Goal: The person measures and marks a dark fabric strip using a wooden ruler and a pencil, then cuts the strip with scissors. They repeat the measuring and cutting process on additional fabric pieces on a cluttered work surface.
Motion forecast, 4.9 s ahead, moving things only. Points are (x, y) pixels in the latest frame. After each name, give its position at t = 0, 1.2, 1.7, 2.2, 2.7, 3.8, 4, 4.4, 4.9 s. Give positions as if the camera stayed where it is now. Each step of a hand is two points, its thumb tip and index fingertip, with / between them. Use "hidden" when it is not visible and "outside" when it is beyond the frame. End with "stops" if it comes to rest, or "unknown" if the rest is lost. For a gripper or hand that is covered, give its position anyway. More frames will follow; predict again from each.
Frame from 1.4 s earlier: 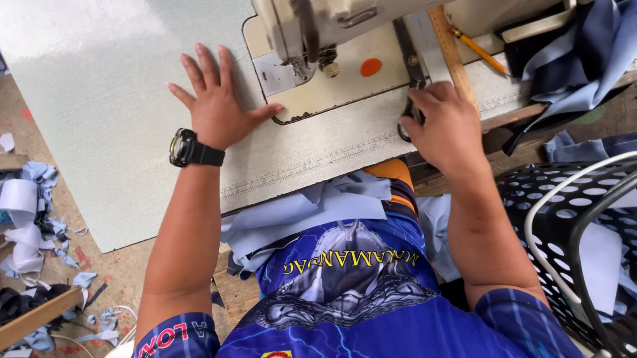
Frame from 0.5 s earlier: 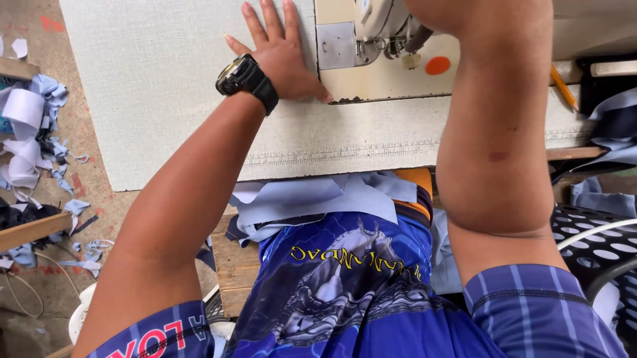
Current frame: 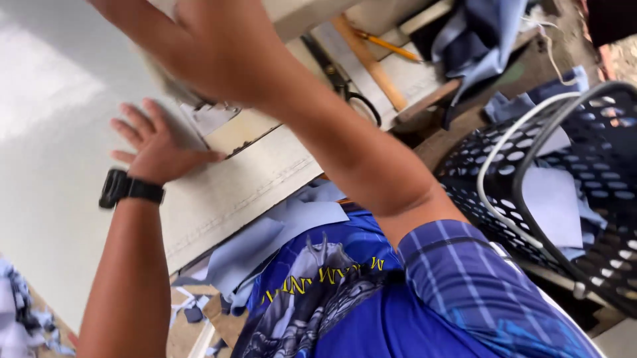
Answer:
light blue fabric piece with navy strip: (488, 35) (504, 33) (582, 54) (228, 185) (192, 194) (195, 199) (181, 233) (133, 244) (103, 224)
left hand: (227, 159)/(143, 105) (207, 151)/(166, 132) (184, 172)/(159, 157) (195, 225)/(180, 213) (205, 230)/(187, 218) (179, 228)/(176, 222) (102, 282)/(100, 273) (25, 262)/(15, 254) (128, 212)/(69, 208)

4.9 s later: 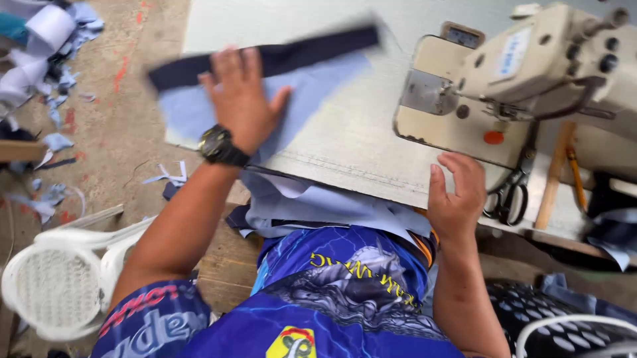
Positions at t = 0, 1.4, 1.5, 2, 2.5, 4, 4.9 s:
wooden ruler: (556, 169) (597, 188) (587, 212) (406, 161) (353, 134) stops
light blue fabric piece with navy strip: (269, 85) (339, 78) (342, 74) (351, 73) (358, 81) stops
left hand: (295, 96)/(266, 51) (342, 134)/(318, 79) (342, 139)/(321, 83) (355, 144)/(326, 90) (320, 112)/(325, 82) (319, 111)/(324, 82) (354, 132)/(325, 83)
right hand: (438, 165)/(441, 159) (584, 240)/(589, 243) (588, 277)/(594, 278) (423, 216)/(434, 202) (373, 186)/(384, 176) (374, 192)/(382, 179) (487, 148)/(489, 143)

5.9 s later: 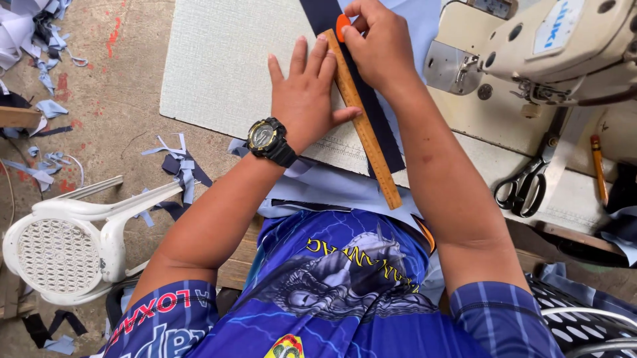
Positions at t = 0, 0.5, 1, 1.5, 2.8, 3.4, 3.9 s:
wooden ruler: (360, 119) (360, 118) (361, 118) (445, 112) (347, 99) (351, 95) (351, 95)
orange tailor's chalk: (342, 28) (345, 41) (400, 140) (449, 226) (394, 181) (397, 174) (398, 174)
light blue fabric piece with navy strip: (373, 55) (373, 55) (373, 55) (370, 66) (398, 99) stops
left hand: (361, 112)/(331, 52) (360, 112)/(331, 52) (362, 115)/(330, 56) (356, 118)/(343, 70) (341, 94)/(330, 52) (350, 93)/(329, 39) (344, 86)/(328, 39)
right hand: (348, 28)/(343, 23) (349, 49)/(345, 45) (419, 214)/(409, 207) (452, 217)/(450, 220) (379, 187)/(394, 167) (384, 180)/(393, 165) (387, 179)/(394, 165)

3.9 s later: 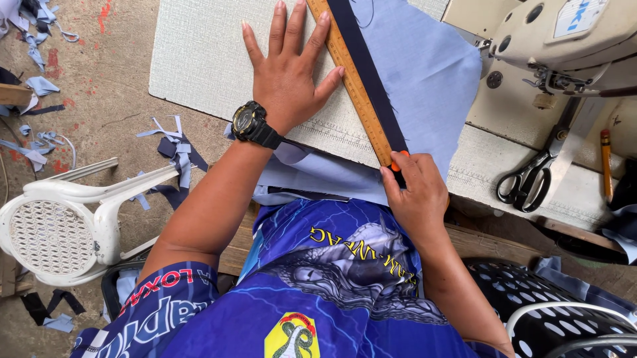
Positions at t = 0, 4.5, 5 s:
orange tailor's chalk: (397, 163) (401, 163) (399, 112)
right hand: (386, 168)/(394, 154) (384, 166)/(395, 153) (397, 129)/(389, 109)

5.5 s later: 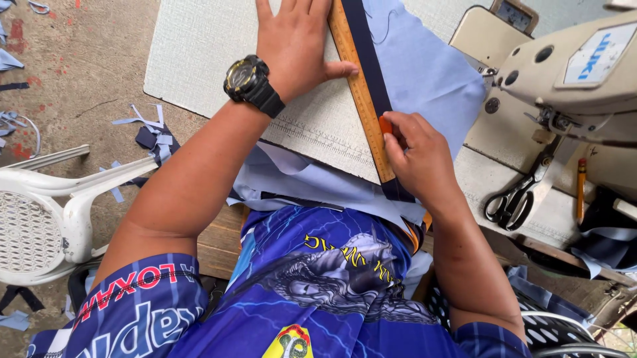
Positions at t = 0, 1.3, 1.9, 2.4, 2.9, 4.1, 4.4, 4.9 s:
wooden ruler: hidden (358, 83) (361, 81) (458, 159) (580, 203) (567, 184) stops
orange tailor's chalk: (385, 125) (359, 46) (406, 146) (511, 219) hidden (594, 204) stops
light blue fabric piece with navy strip: (406, 85) (406, 85) (406, 85) (406, 85) (409, 52) (455, 36) stops
light blue fabric piece with navy strip: (605, 247) (605, 247) (605, 247) (605, 247) (605, 247) outside (554, 267) (391, 228)
right hand: (390, 136)/(385, 116) (362, 55)/(357, 44) (380, 169)/(396, 155) (515, 232)/(507, 224) (565, 257)/(553, 255) outside (492, 351)/(470, 325) (468, 253)/(453, 228)

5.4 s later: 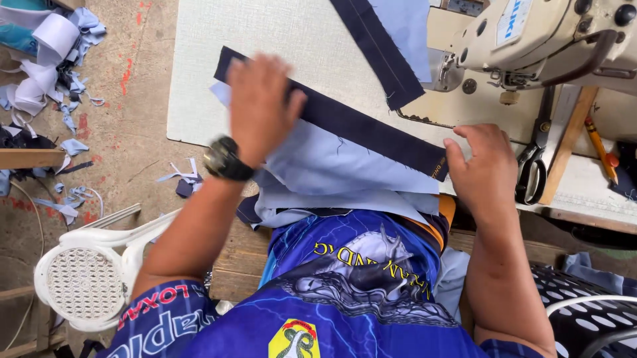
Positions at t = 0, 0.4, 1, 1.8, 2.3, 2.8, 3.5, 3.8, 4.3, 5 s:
wooden ruler: (569, 142) (569, 142) (569, 142) (569, 142) (569, 142) (585, 135) (347, 133) (323, 124) (328, 122) (331, 136)
light blue fabric piece with navy strip: (390, 38) (390, 38) outside (443, 30) (443, 30) (443, 30) (443, 30) (443, 30) (443, 30) hidden
light blue fabric piece with navy strip: (333, 139) (281, 131) (284, 99) (331, 71) (346, 64) (317, 65) (325, 80) stops
left hand: (301, 98)/(290, 73) (274, 134)/(257, 96) (298, 127)/(280, 74) (342, 112)/(317, 64) (311, 94)/(281, 58) (322, 112)/(288, 76) (272, 104)/(256, 73) (285, 109)/(279, 77) (287, 118)/(290, 79) (287, 109)/(289, 79)
right hand: (448, 142)/(454, 134) (370, 114)/(376, 91) (355, 59)/(389, 19) (343, 187)/(364, 139) (519, 177)/(528, 172) (580, 182)/(589, 182) (386, 186)/(395, 174) (357, 173)/(369, 163) (358, 184)/(370, 166) (380, 208)/(394, 201)

